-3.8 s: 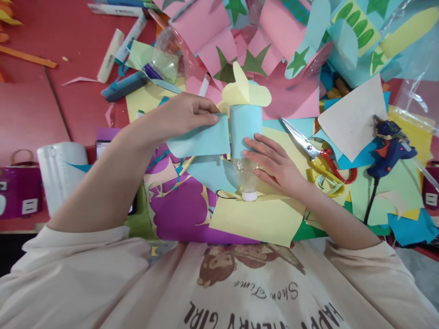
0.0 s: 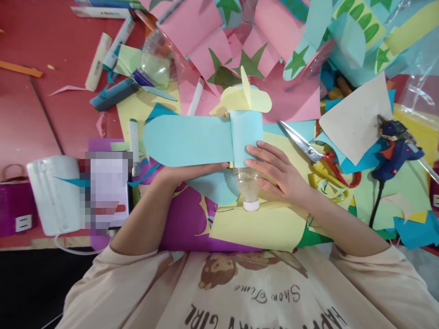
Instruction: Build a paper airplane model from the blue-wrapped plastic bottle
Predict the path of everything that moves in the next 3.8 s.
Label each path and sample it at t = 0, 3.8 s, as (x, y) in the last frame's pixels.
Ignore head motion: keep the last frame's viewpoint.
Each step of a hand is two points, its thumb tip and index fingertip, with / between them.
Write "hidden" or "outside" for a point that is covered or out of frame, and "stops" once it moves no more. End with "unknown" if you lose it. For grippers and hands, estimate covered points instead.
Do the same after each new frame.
blue-wrapped plastic bottle with yellow tail fins: (247, 144) (248, 126)
right hand: (259, 179)/(242, 164) (259, 171)/(262, 135)

